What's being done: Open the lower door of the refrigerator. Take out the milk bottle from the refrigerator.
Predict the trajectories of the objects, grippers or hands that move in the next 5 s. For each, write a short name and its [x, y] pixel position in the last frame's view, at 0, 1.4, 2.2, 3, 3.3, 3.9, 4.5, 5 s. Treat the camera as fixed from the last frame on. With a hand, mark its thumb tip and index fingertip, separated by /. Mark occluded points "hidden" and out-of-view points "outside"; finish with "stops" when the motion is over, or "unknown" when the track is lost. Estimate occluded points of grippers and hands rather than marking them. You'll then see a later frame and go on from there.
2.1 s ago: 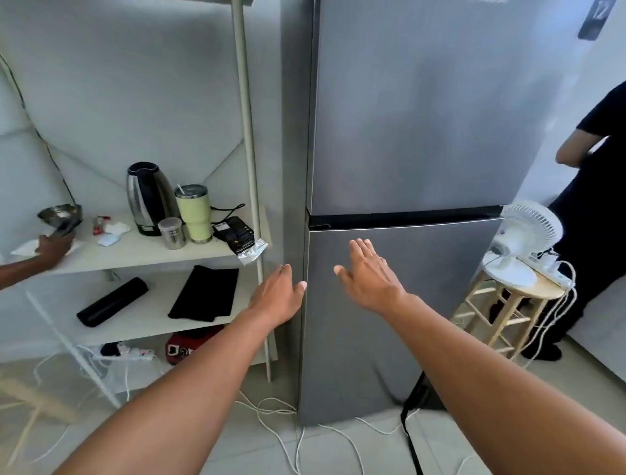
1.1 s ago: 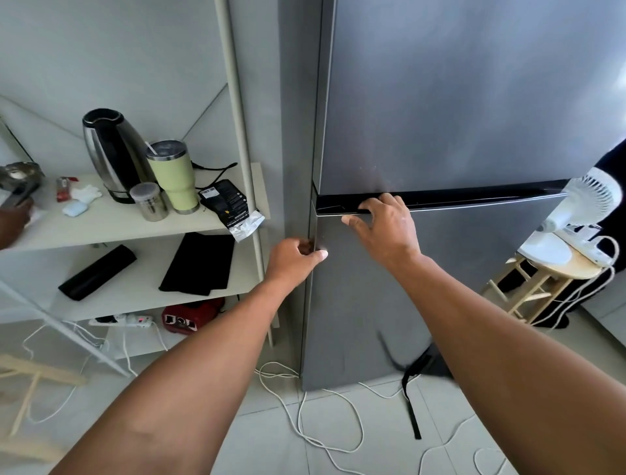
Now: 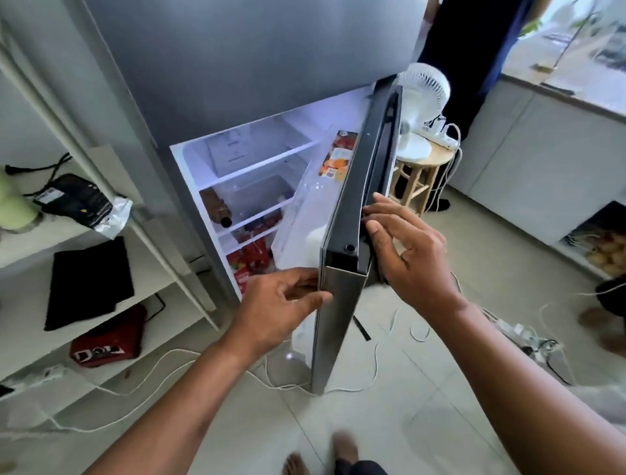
grey lower refrigerator door: [347, 240] [415, 248] [405, 252] stops
white plastic milk bottle: hidden [449, 320] [449, 320] [429, 327] [429, 332] [457, 381] [565, 383] outside
white bottle cap: hidden hidden hidden [435, 321] [433, 329] [473, 389] [625, 372] outside
left hand: [333, 297]/[329, 274] [563, 190]/[601, 150] [411, 316]/[421, 304] [423, 336]/[414, 326] [424, 342]/[422, 329] [425, 368]/[434, 363] [492, 366]/[503, 380] outside
right hand: [380, 228]/[370, 223] [616, 215]/outside [468, 339]/[495, 333] [431, 337]/[437, 340] [427, 343]/[430, 344] [454, 395]/[457, 403] [601, 395]/[599, 409] outside

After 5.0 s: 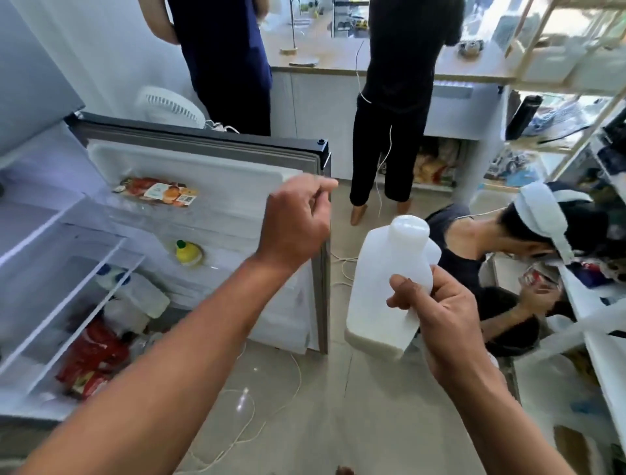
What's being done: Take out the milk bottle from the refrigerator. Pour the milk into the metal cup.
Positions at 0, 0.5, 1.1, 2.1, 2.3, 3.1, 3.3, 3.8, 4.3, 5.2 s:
grey lower refrigerator door: [235, 260] [238, 263] [93, 337] outside outside outside outside outside hidden hidden
white plastic milk bottle: [391, 292] [388, 289] [263, 312] outside outside [73, 327] [120, 308] [295, 325] outside hidden
white bottle cap: [410, 229] [402, 219] [250, 244] outside outside [61, 262] [120, 248] [327, 263] outside hidden
left hand: [320, 184]/[331, 176] [317, 171]/[306, 160] [86, 337]/[81, 307] outside outside [87, 368]/[105, 357] [125, 339]/[140, 335] [284, 335]/[295, 339] [559, 455]/outside outside
right hand: [396, 280]/[396, 289] [392, 272]/[395, 280] [258, 304]/[277, 310] outside outside [30, 331]/[48, 336] [76, 310]/[100, 319] [279, 335]/[296, 353] outside unknown

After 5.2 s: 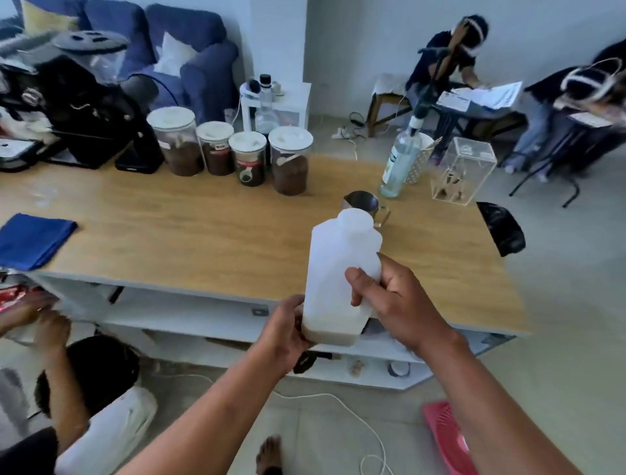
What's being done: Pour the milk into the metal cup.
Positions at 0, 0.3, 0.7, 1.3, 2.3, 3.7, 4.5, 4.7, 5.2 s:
white plastic milk bottle: [340, 280] [371, 265] [399, 246] [410, 242] [413, 239] [411, 239] [410, 239] [413, 237] [416, 232]
white bottle cap: [355, 221] [396, 217] [422, 206] [434, 200] [433, 198] [321, 269] [318, 274] stops
left hand: [306, 301]/[323, 301] [339, 284]/[353, 288] [363, 258]/[374, 265] [428, 191]/[436, 180] [437, 209]/[434, 188] [324, 277]/[319, 261] [396, 260]/[393, 243] [396, 250]/[399, 239] [393, 235]/[398, 234]
right hand: [352, 270]/[358, 292] [380, 247]/[378, 261] [407, 234]/[403, 236] [419, 231]/[415, 244] [420, 229]/[415, 244] [419, 233]/[425, 236] [423, 214]/[424, 226] [411, 202]/[431, 216] [398, 197]/[416, 201]

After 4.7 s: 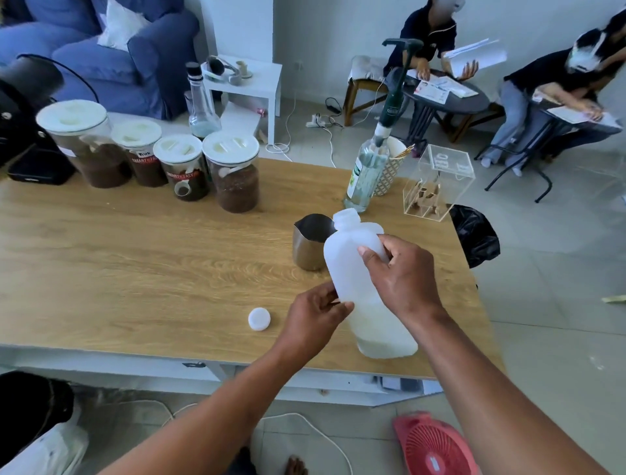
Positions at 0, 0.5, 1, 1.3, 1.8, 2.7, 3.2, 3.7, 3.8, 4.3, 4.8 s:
white plastic milk bottle: [368, 290] [372, 279] [379, 277] [379, 273] [381, 273] [384, 270] [383, 270] [384, 269] stops
left hand: [347, 304]/[352, 287] [346, 281]/[352, 277] [350, 274]/[354, 282] [352, 272]/[355, 281] [353, 270]/[357, 279] [356, 270]/[358, 279] [354, 271]/[359, 279] [355, 268]/[361, 278] [355, 267]/[361, 277] stops
right hand: [365, 246]/[389, 267] [352, 231]/[373, 240] [351, 233]/[372, 238] [349, 233]/[367, 225] [349, 232]/[366, 231] [349, 231]/[363, 223] [350, 232]/[363, 226] [349, 230]/[361, 223] stops

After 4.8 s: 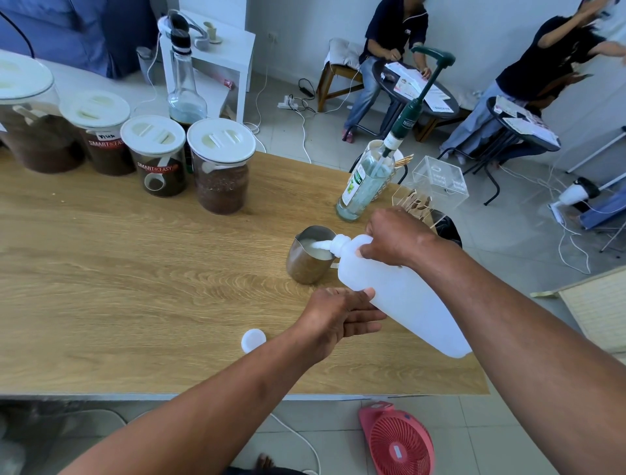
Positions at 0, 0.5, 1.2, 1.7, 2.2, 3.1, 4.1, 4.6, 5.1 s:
white plastic milk bottle: [402, 296] [402, 294] [403, 290] [400, 293] [390, 298] [392, 304] [387, 312] [391, 315] [392, 314]
white bottle cap: [253, 341] [253, 341] [253, 341] [253, 341] [253, 341] [253, 341] [272, 335] [421, 264] [421, 268]
left hand: [373, 294]/[376, 301] [373, 293]/[376, 299] [375, 291]/[378, 299] [373, 295]/[375, 301] [361, 297]/[359, 302] [368, 313]/[366, 285] [288, 333]/[278, 311] [437, 283]/[424, 248] [429, 283]/[432, 253]
right hand: [360, 249]/[374, 242] [360, 249]/[376, 239] [361, 246]/[373, 235] [359, 248]/[370, 235] [363, 251]/[391, 254] [413, 304]/[415, 320] [407, 310]/[410, 321] [412, 306]/[414, 316] [414, 307]/[411, 305]

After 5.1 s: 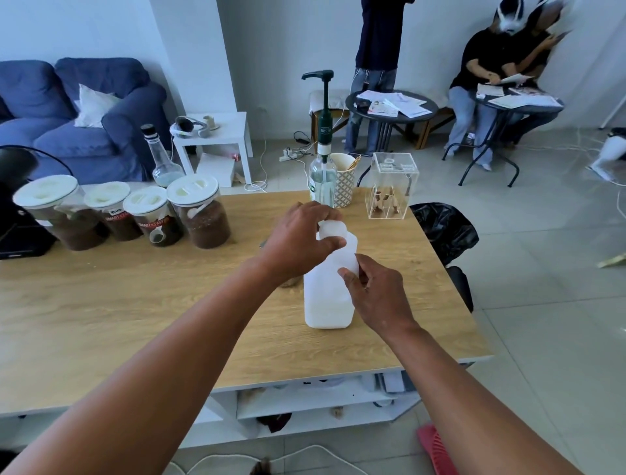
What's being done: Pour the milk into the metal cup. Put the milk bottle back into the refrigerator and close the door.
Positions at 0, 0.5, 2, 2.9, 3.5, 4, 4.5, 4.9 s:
white plastic milk bottle: [330, 279] [330, 279] [338, 270] [78, 447] hidden hidden hidden hidden
white bottle cap: [333, 230] [334, 230] [345, 211] [50, 347] hidden hidden hidden hidden
left hand: [340, 240]/[340, 216] [348, 235]/[338, 211] [315, 299]/[309, 284] outside unknown
right hand: [343, 266]/[349, 269] [344, 268]/[355, 279] [355, 251]/[360, 265] [66, 453]/[71, 432] unknown

